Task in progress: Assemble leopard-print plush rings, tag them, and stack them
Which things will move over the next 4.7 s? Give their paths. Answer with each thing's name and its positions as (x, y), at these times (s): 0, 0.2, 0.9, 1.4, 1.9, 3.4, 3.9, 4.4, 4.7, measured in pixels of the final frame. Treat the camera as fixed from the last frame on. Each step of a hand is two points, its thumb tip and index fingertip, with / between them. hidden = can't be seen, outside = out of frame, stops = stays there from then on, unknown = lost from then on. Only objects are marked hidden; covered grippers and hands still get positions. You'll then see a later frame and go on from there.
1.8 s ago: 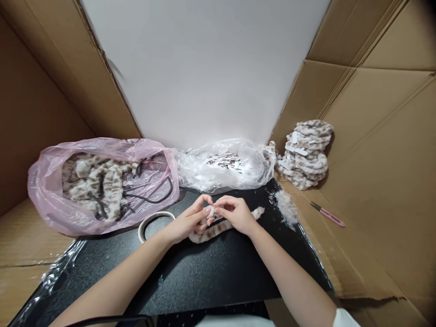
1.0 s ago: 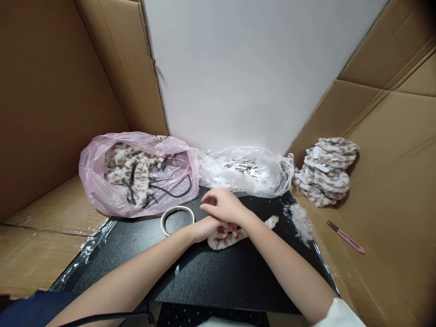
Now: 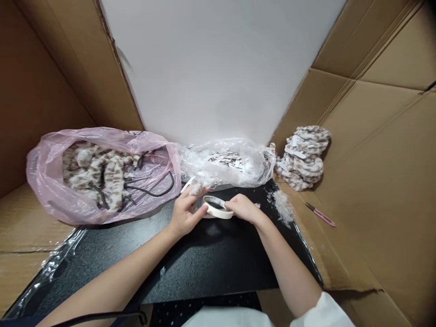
white tape roll: (218, 207) (220, 203) (210, 200) (213, 204) (214, 204) (208, 200) (197, 196) (202, 202) (200, 201)
left hand: (207, 203)/(210, 194) (213, 210)/(212, 211) (218, 214)/(208, 221) (221, 214)/(211, 223) (221, 214)/(210, 222) (207, 206)/(203, 213) (204, 201)/(197, 208) (209, 209)/(200, 215) (211, 204)/(196, 217)
right hand: (225, 205)/(235, 210) (228, 194)/(233, 203) (220, 208)/(221, 207) (220, 210)/(222, 204) (220, 209)/(225, 201) (249, 213)/(251, 205) (250, 192)/(255, 189) (215, 204)/(215, 206) (213, 203)/(214, 205)

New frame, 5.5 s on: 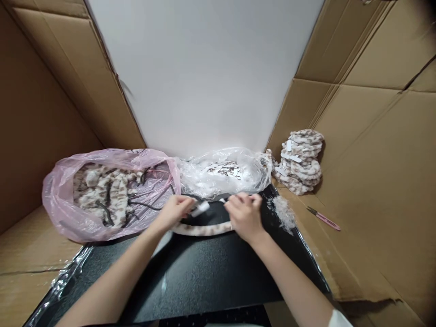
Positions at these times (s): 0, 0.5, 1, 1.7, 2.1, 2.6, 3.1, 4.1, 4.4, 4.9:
white tape roll: (187, 203) (203, 218) stops
leopard-print plush band: (208, 230) (219, 231) (218, 236) (213, 244) (214, 249) (215, 247) (218, 243) (218, 240) (218, 242) (229, 231)
strip of white tape: hidden hidden hidden hidden hidden (218, 221) (228, 234) (223, 232) (219, 233) (223, 237)
left hand: (204, 204)/(193, 218) (210, 221)/(208, 220) (219, 220)/(210, 227) (220, 218)/(217, 224) (221, 214)/(213, 224) (218, 214)/(213, 218) (218, 210)/(212, 215) (215, 217)/(214, 220) (215, 211)/(209, 219) (221, 232)/(218, 239)
right hand: (226, 208)/(224, 213) (234, 209)/(247, 181) (220, 212)/(238, 179) (222, 209)/(243, 182) (220, 213)/(241, 183) (221, 218)/(228, 190) (219, 214)/(218, 219) (214, 217)/(222, 228) (212, 219)/(218, 221) (220, 213)/(218, 221)

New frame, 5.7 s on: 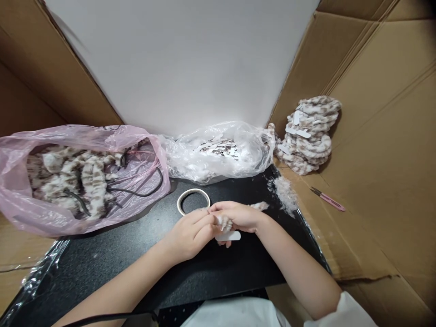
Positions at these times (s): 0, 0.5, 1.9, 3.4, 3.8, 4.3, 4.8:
leopard-print plush band: (225, 223) (224, 223) (225, 208) (204, 223) (202, 228) (202, 233) (212, 220)
strip of white tape: (213, 207) (212, 196) (211, 208) (210, 223) stops
left hand: (216, 228)/(216, 235) (215, 224)/(216, 228) (215, 209)/(215, 211) (210, 204)/(211, 206) (208, 202)/(206, 210) (211, 212)/(207, 217) (213, 213)/(208, 215)
right hand: (209, 218)/(210, 216) (209, 210)/(217, 191) (207, 211)/(217, 200) (215, 211)/(209, 213) (215, 208)/(203, 203) (214, 210)/(207, 212) (211, 212)/(210, 212)

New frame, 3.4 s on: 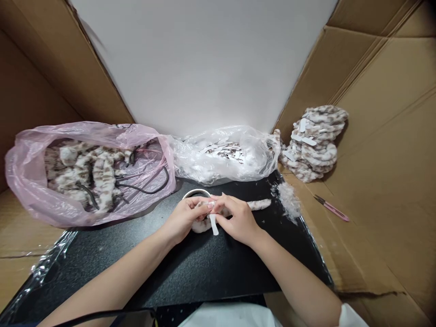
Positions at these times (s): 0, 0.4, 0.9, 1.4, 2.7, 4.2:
leopard-print plush band: (208, 223) (206, 228) (205, 233) (216, 221) (229, 224) (224, 219)
strip of white tape: (214, 223) (213, 222) (211, 226) (212, 224) (218, 211) (222, 213)
left hand: (215, 204)/(215, 207) (213, 203)/(210, 211) (216, 212)/(211, 217) (217, 213)/(212, 216) (220, 228)/(224, 227) (221, 231)/(223, 233)
right hand: (219, 212)/(213, 214) (219, 209)/(208, 203) (218, 211)/(212, 212) (215, 212)/(213, 213) (214, 216)/(221, 203) (224, 223)/(223, 209)

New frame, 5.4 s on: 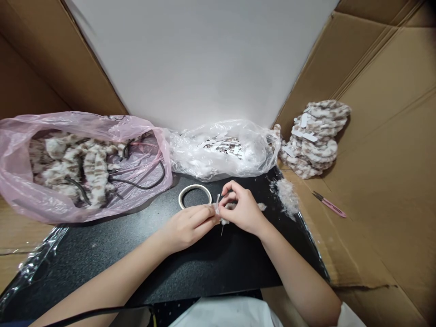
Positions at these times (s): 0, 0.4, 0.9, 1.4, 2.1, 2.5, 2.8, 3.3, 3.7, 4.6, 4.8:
left hand: (215, 220)/(220, 220) (214, 221)/(218, 220) (214, 213)/(218, 211) (215, 211)/(217, 212) (215, 213)/(217, 214) (215, 212)/(217, 213) (214, 213)/(216, 213) (215, 215)/(217, 214) stops
right hand: (221, 210)/(224, 197) (222, 207)/(231, 194) (220, 204)/(229, 195) (219, 202)/(231, 194) (217, 203)/(225, 191) (219, 201)/(231, 188) (220, 201)/(229, 188) (219, 203)/(226, 188) (220, 205)/(224, 189) (219, 202)/(228, 189) (223, 199)/(230, 187)

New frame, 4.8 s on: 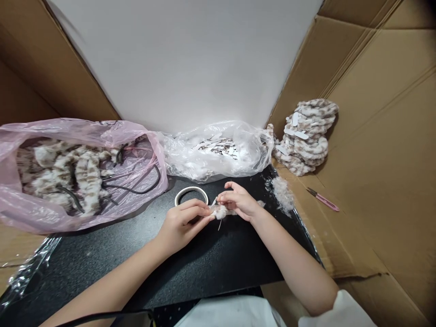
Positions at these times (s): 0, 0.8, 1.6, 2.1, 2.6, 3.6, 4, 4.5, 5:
leopard-print plush band: (221, 213) (220, 215) (220, 213) (221, 210) (210, 210) (210, 216) (210, 230) stops
left hand: (211, 217)/(213, 218) (213, 218)/(213, 219) (212, 215)/(214, 215) (212, 213)/(213, 215) (207, 200)/(209, 205) (208, 207)/(211, 207) (208, 208)/(210, 203) (207, 207)/(206, 189) (210, 205)/(207, 216)
right hand: (218, 200)/(225, 188) (215, 205)/(218, 194) (208, 201)/(213, 204) (207, 201)/(208, 206) (213, 206)/(209, 207) (212, 206)/(217, 206) (211, 207)/(220, 205) (213, 203)/(220, 202) (210, 211)/(217, 207)

